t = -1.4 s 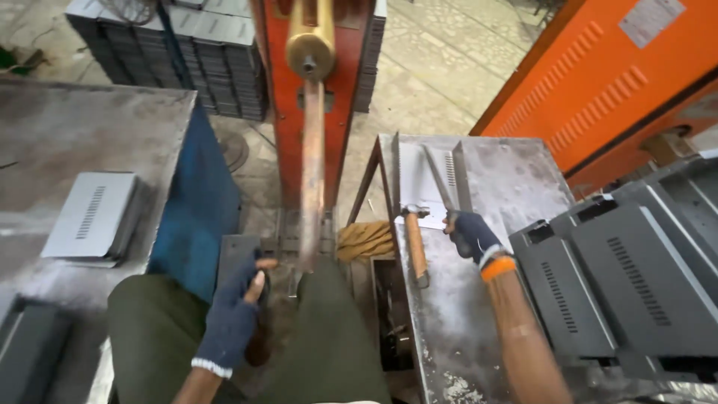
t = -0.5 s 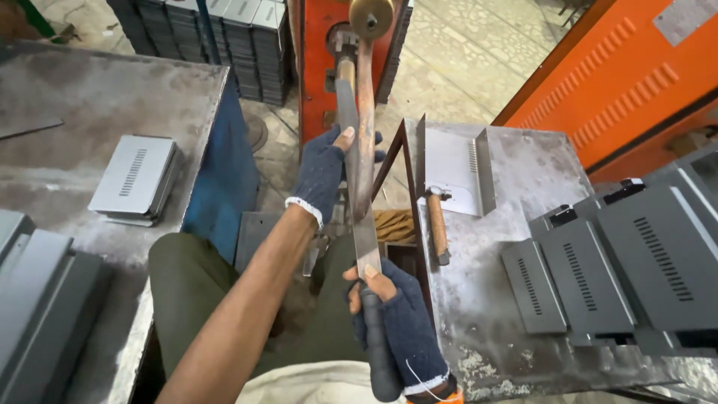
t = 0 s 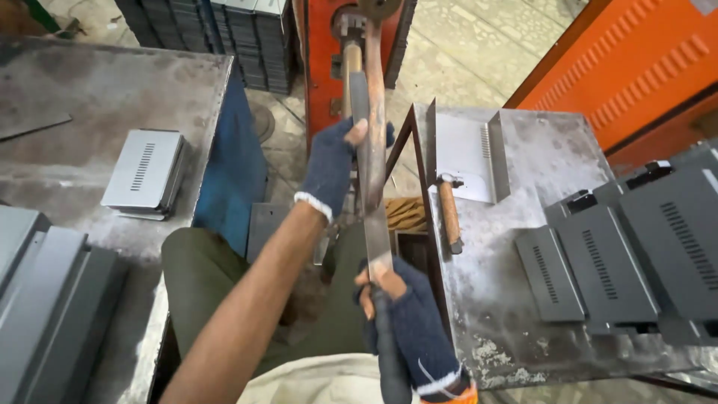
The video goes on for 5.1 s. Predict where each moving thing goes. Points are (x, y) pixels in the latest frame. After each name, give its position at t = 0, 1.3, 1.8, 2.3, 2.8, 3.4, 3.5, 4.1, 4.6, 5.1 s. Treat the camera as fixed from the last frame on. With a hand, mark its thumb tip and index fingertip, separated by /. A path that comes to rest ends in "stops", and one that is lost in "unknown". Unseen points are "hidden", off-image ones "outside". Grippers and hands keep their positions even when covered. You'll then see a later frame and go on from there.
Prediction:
flat metal file with black handle: (376, 230) (412, 224) (474, 187) (477, 184) stops
grey sheet-metal chassis with holes: (13, 241) (13, 241) (13, 241) (13, 241) (13, 241) outside outside outside (193, 139) (225, 129)
small grey vented panel: (142, 168) (142, 168) (142, 168) (142, 168) (142, 168) (142, 168) (142, 168) (142, 168) (142, 168) (140, 143)
left hand: (365, 132)/(372, 134) (336, 133)/(336, 111) (316, 193)/(315, 188) (330, 224)/(330, 222) (165, 190)/(161, 178) (46, 261)/outside (71, 255)/outside (104, 225)/(85, 167) (151, 143)/(128, 119) (138, 120)/(99, 139)
right hand: (383, 276)/(364, 286) (407, 290)/(410, 251) (478, 237)/(486, 211) (477, 224)/(489, 203) (289, 239)/(287, 231) (249, 239)/(245, 234) (247, 236)/(244, 230) (154, 223)/(150, 142) (243, 201)/(278, 162) (263, 199)/(291, 173)

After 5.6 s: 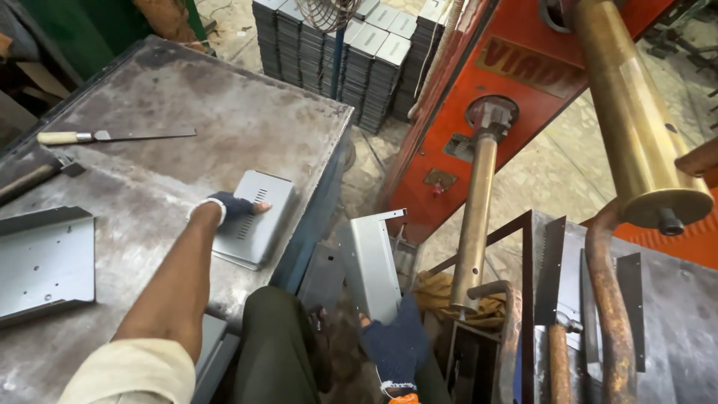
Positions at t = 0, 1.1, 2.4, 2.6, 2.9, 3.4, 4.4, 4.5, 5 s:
grey sheet-metal chassis with holes: (376, 272) outside outside outside outside outside outside outside outside
small grey vented panel: (252, 215) (302, 344) outside outside (456, 400) (496, 403) (494, 358) (489, 352) outside
left hand: (266, 209)/(244, 210) (308, 329)/(330, 328) (436, 399)/(439, 384) (440, 392)/(440, 377) outside/(447, 371) outside/(470, 362) outside/(468, 317) outside/(462, 314) outside/(473, 371)
right hand: (366, 319)/(403, 297) outside outside outside outside outside outside/(567, 399) outside/(573, 396) outside

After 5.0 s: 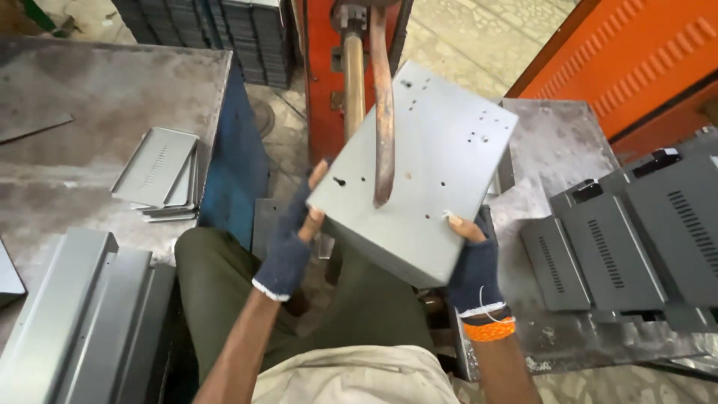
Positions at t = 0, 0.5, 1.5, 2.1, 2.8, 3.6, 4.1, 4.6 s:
grey sheet-metal chassis with holes: (417, 168) (427, 144) (437, 147) (431, 150) (436, 140) (426, 136) (391, 128) (361, 124)
small grey vented panel: (376, 249) (406, 231) (411, 234) (406, 235) (412, 231) (422, 227) (377, 222) (333, 212)
left hand: (321, 197)/(318, 160) (346, 186)/(362, 168) (347, 182)/(366, 172) (344, 178)/(363, 164) (345, 180)/(363, 168) (376, 214)/(340, 165) (332, 214)/(317, 173) (288, 196)/(276, 168)
right hand: (454, 212)/(461, 199) (471, 189)/(457, 188) (484, 208)/(469, 196) (481, 200)/(465, 188) (480, 186)/(480, 173) (487, 172)/(477, 171) (433, 168)/(430, 162) (416, 163)/(404, 161)

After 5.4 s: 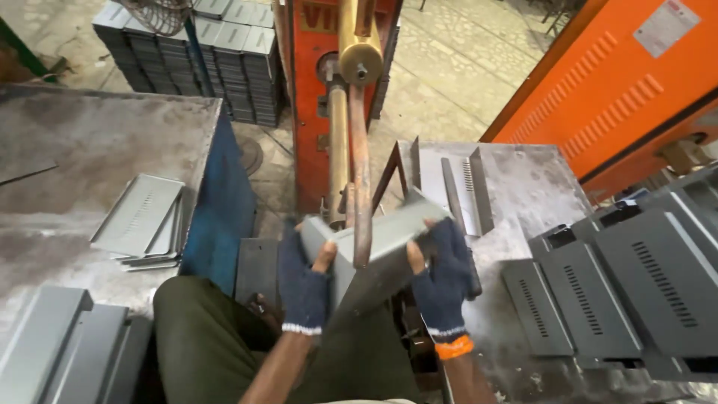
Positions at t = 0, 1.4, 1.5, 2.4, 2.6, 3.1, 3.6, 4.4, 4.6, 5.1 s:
grey sheet-metal chassis with holes: (376, 252) (424, 234) (424, 235) (422, 219) (414, 219) (424, 242) (376, 302) (256, 221) (258, 220) (258, 211)
small grey vented panel: (320, 252) (333, 251) (332, 253) (332, 234) (329, 238) (327, 262) (388, 313) (362, 252) stops
left hand: (333, 246)/(309, 229) (350, 264)/(329, 210) (349, 265)/(329, 211) (348, 239)/(326, 193) (334, 242)/(328, 202) (262, 222)/(324, 210) (295, 294)/(305, 295) (325, 205)/(305, 220) (328, 205)/(308, 220) (325, 214)/(312, 215)
right hand: (405, 246)/(421, 224) (382, 207)/(403, 231) (381, 208)/(402, 231) (379, 188)/(400, 210) (375, 196)/(392, 210) (378, 221)/(398, 239) (469, 297)/(435, 280) (351, 262)/(367, 210) (352, 267)/(369, 213) (350, 260)/(369, 211)

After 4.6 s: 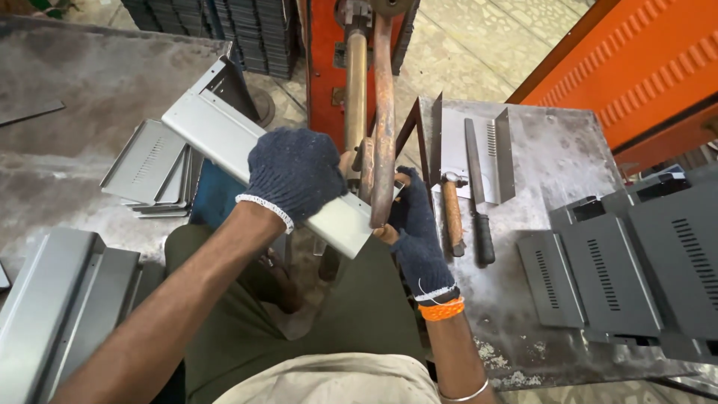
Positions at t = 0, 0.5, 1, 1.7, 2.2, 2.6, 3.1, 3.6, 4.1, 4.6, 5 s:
ball-peen hammer with wooden handle: (453, 212) (453, 212) (453, 212) (453, 212) (453, 205) (453, 203) (476, 365) (471, 356) (473, 211) (468, 207) (468, 207)
grey sheet-metal chassis with holes: (271, 168) (272, 160) (281, 153) (294, 161) (282, 200) (271, 276) (286, 282) (297, 279) (304, 292) (353, 307) (640, 313)
small grey vented panel: (381, 213) (381, 218) (385, 216) (391, 214) (383, 241) (377, 266) (389, 260) (393, 265) (398, 277) (446, 307) outside
left hand: (347, 159)/(325, 173) (343, 169)/(329, 168) (351, 153)/(334, 150) (354, 168)/(336, 163) (346, 202)/(325, 212) (329, 245)/(318, 268) (340, 244)/(333, 272) (342, 247)/(326, 268) (348, 257)/(331, 287) (410, 285)/(389, 322) outside
right hand: (369, 228)/(392, 171) (368, 220)/(392, 168) (416, 179)/(389, 157) (440, 194)/(389, 187) (445, 189)/(442, 181) (446, 223)/(459, 211) (481, 316)/(462, 324) (435, 327)/(422, 316) (468, 232)/(477, 191) (482, 258)/(451, 242) outside

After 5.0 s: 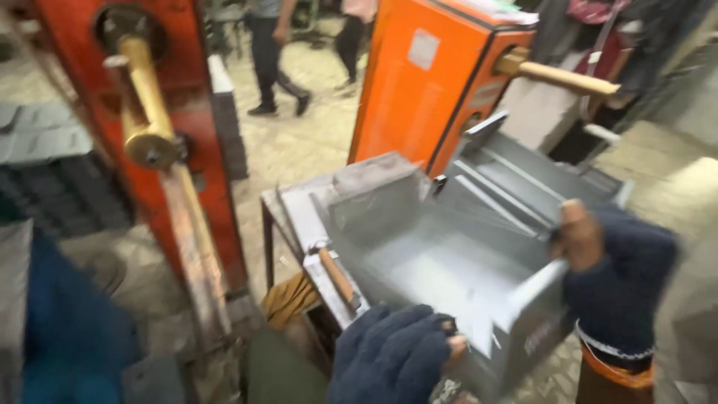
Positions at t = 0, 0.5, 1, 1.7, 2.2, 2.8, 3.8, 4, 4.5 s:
grey sheet-metal chassis with holes: (449, 275) (529, 148) (545, 147) (527, 143) (504, 115) (494, 88) (487, 85) (487, 85) hidden
small grey vented panel: (536, 325) (489, 162) (496, 166) (473, 168) (468, 126) (465, 95) (459, 87) (459, 87) hidden
stack of grey vented metal enclosures: (527, 185) (527, 185) (527, 185) (476, 226) (459, 196) (440, 169) (441, 158) stops
left hand: (464, 376)/(451, 340) (389, 338)/(390, 308) (387, 309)/(387, 289) (428, 285)/(404, 253) (420, 298)/(396, 266) (412, 317)/(390, 282) (360, 280)/(342, 260) (273, 307)/(260, 293) outside
right hand: (566, 202)/(554, 252) (520, 134)/(530, 136) (559, 300)/(601, 279) (429, 295)/(477, 286) (420, 260)/(468, 249) (408, 230)/(451, 221) (387, 268)/(403, 259) (289, 295)/(295, 281) outside

